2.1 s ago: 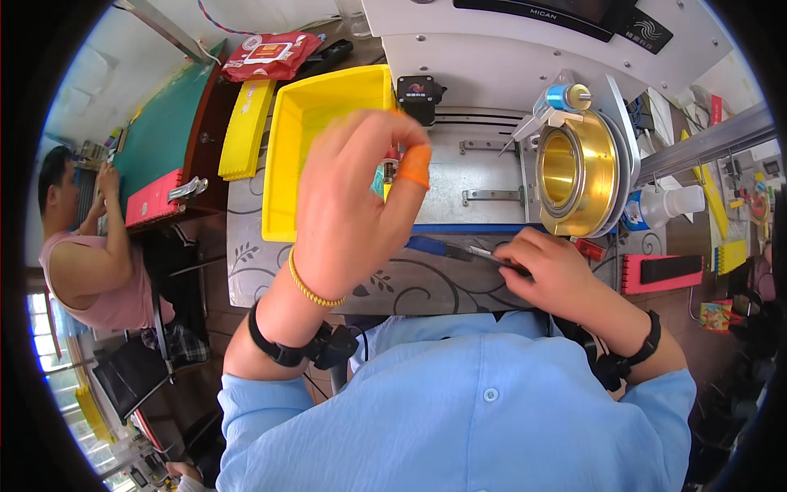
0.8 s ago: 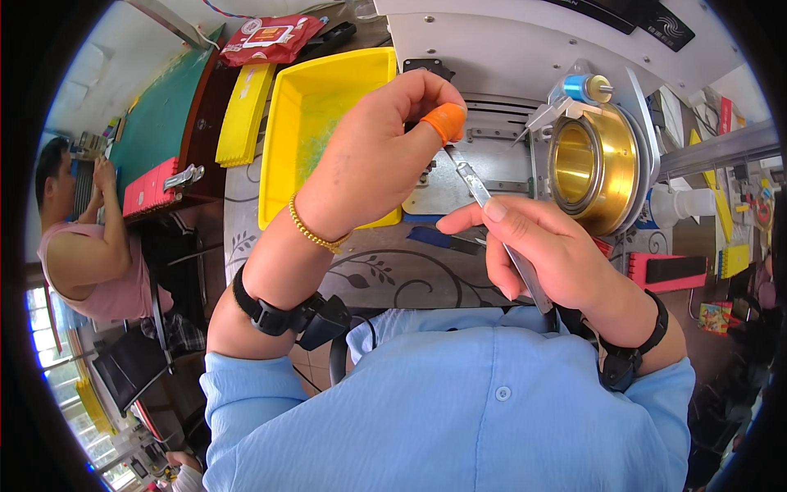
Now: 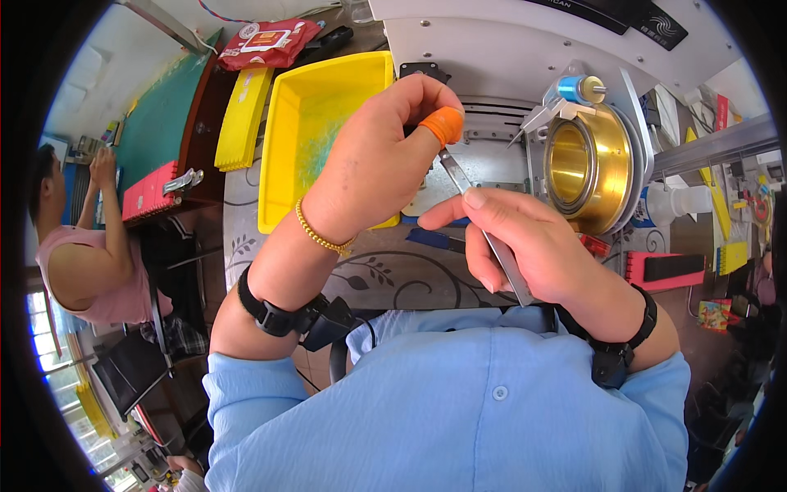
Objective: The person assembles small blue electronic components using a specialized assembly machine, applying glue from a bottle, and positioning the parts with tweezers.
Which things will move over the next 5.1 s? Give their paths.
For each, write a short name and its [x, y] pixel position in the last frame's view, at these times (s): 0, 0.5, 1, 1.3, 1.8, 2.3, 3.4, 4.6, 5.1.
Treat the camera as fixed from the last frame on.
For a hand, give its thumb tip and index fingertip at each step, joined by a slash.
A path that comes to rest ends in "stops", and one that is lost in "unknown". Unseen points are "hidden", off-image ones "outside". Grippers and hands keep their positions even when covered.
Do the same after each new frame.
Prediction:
slim metal blade tool: [488, 229] [502, 241] [509, 245] [493, 245] [493, 245] hidden hidden hidden hidden
left hand: [454, 120]/[456, 119] [453, 107]/[452, 110] [306, 144]/[309, 128] [315, 150]/[310, 123] [407, 193]/[410, 135] [586, 291]/[612, 221] [662, 221]/[656, 229] [664, 296]/[655, 289] [625, 310]/[647, 284]
right hand: [477, 193]/[432, 230] [507, 254]/[479, 261] [506, 281]/[516, 260] [476, 178]/[471, 158] [461, 152]/[466, 144] [665, 235]/[671, 239] [718, 171]/[713, 167] [708, 170]/[702, 162] unknown

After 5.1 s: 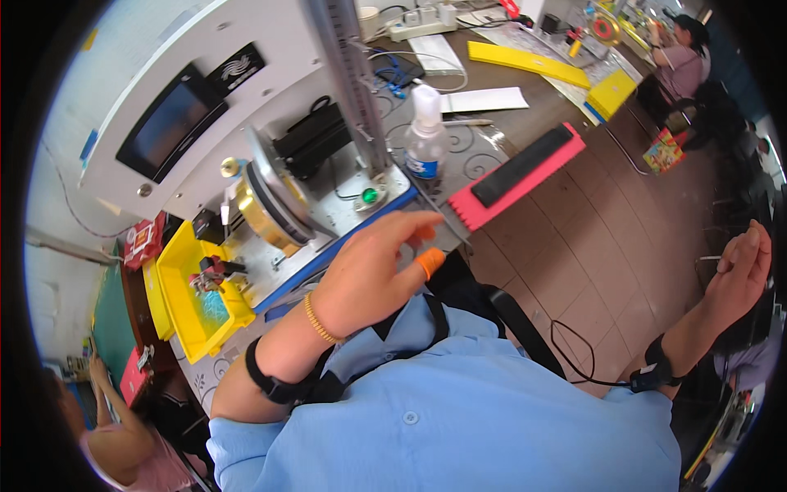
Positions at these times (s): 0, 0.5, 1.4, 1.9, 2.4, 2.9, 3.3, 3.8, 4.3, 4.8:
left hand: [431, 260]/[438, 220] [463, 243]/[474, 199] [466, 234]/[474, 198] [468, 234]/[478, 198] [469, 233]/[479, 197] [472, 193]/[485, 157] [384, 102]/[420, 101] [376, 133]/[402, 137] [402, 189]/[422, 199] [400, 233]/[418, 248]
right hand: [748, 234]/[745, 216] [536, 187]/[540, 190] [506, 221]/[510, 217] [494, 226]/[499, 223] [612, 263]/[619, 268] [661, 304]/[660, 283] [397, 42]/[396, 48] [387, 50]/[388, 55] [398, 80]/[400, 79] [398, 161]/[392, 169]

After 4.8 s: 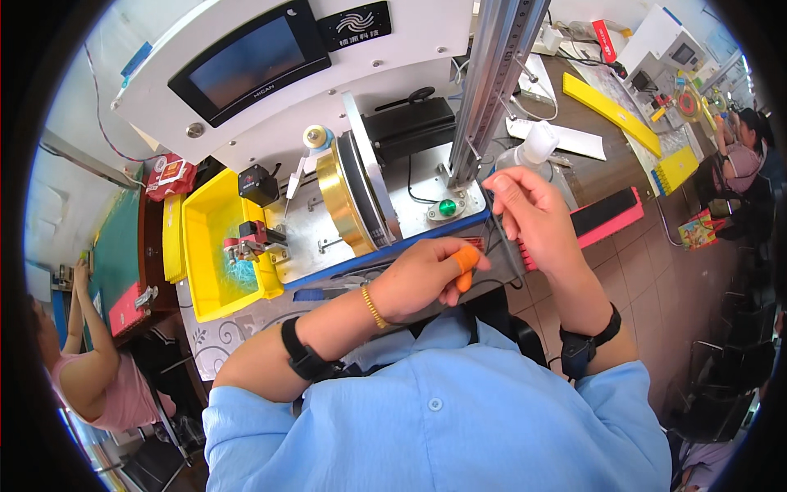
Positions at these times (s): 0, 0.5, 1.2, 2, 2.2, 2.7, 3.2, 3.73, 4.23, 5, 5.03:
left hand: [471, 254]/[481, 272] [322, 299]/[322, 253] [377, 197]/[390, 188] [276, 272]/[271, 265] [271, 272]/[267, 266] [311, 289]/[309, 278] [296, 244]/[330, 227] [304, 219]/[320, 215] [311, 243]/[330, 223] [305, 212]/[313, 206] [302, 211]/[311, 204]
right hand: [496, 184]/[483, 188] [425, 180]/[417, 185] [411, 167]/[397, 165] [288, 245]/[294, 240] [277, 236]/[280, 230] [286, 233]/[286, 230] [284, 148]/[286, 132] [293, 208]/[284, 193] [316, 216]/[309, 216] [315, 213]/[304, 198] [311, 211]/[301, 197]

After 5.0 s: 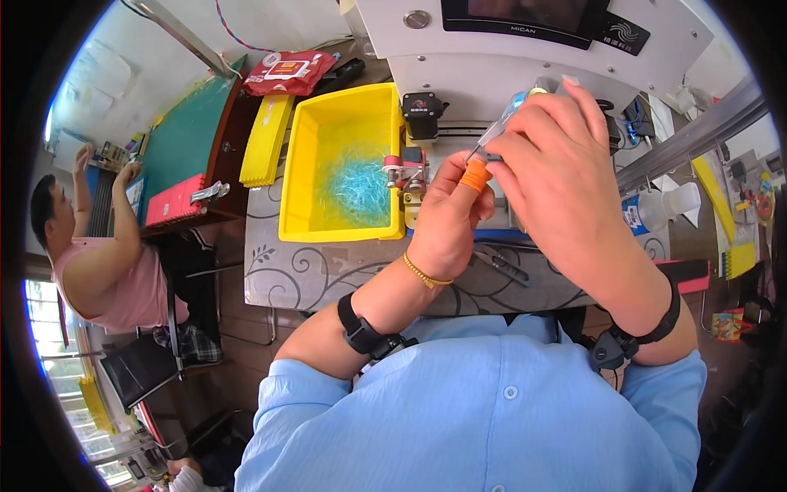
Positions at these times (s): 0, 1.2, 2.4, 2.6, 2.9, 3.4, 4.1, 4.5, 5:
left hand: [476, 162]/[482, 160] [393, 198]/[395, 196] [404, 201]/[399, 194] [405, 200]/[401, 194] [411, 198]/[405, 194] unknown
right hand: [511, 168]/[510, 151] [548, 278]/[547, 268] [552, 269]/[552, 264] [552, 267]/[554, 262] [554, 266]/[554, 261] [553, 265]/[554, 260] [550, 269]/[551, 263] [556, 273]/[558, 266] [681, 208]/[692, 195]

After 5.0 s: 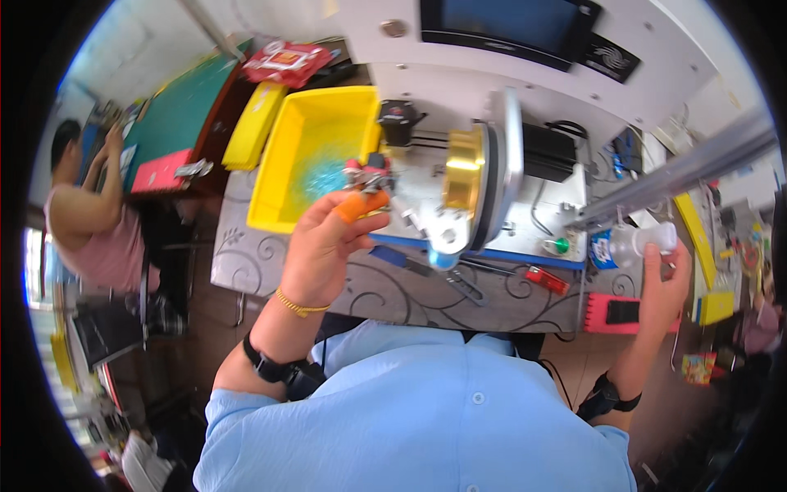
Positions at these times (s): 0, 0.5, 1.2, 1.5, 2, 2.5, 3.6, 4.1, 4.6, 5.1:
white glue bottle with nozzle: [654, 240] [721, 275] [535, 84] [483, 75] [493, 130] [491, 128] [505, 132] [729, 297] [654, 236] [654, 236]
left hand: [347, 198]/[357, 198] [383, 218]/[382, 210] [395, 224]/[387, 214] [396, 225]/[388, 215] [394, 225]/[385, 216] [395, 224]/[386, 217] [392, 223]/[385, 217] [372, 224]/[366, 218] [370, 216]/[366, 210] [372, 215]/[369, 206]
right hand: [657, 247]/[671, 235] [738, 299]/[733, 266] [514, 70]/[519, 54] [450, 58]/[455, 57] [462, 140]/[486, 100] [463, 138]/[488, 100] [494, 142]/[516, 109] [743, 309]/[743, 286] [593, 293]/[603, 277] [483, 275]/[488, 266]

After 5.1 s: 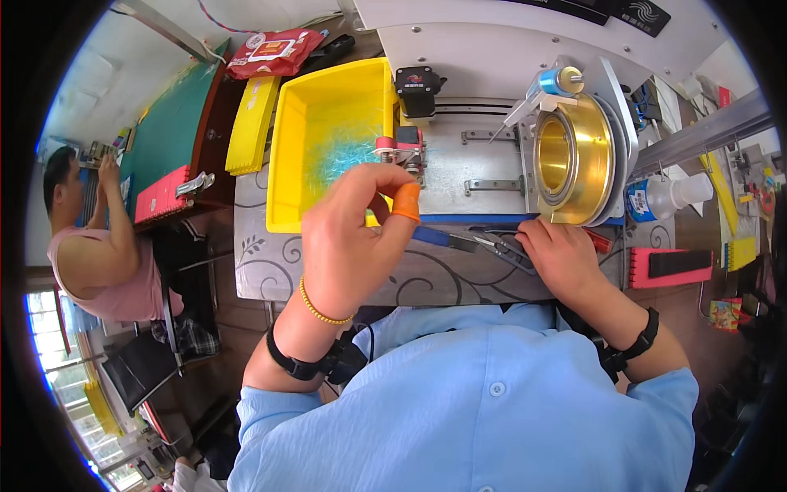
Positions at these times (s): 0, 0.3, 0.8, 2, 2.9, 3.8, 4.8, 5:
slim metal blade tool: [509, 235] [532, 257] [503, 235] [505, 241] hidden hidden hidden hidden
left hand: [410, 197]/[405, 187] [434, 138]/[430, 131] [450, 122]/[448, 121] [347, 84]/[364, 79] [403, 201]/[406, 136] [673, 235]/[671, 190] [655, 206]/[652, 217] [654, 205]/[652, 218]
right hand: [524, 241]/[529, 232] [538, 266]/[540, 256] [504, 239]/[488, 244] [495, 252]/[494, 237] [450, 154]/[454, 148] [694, 176]/[687, 161] [725, 157]/[714, 148] [722, 151]/[707, 141]

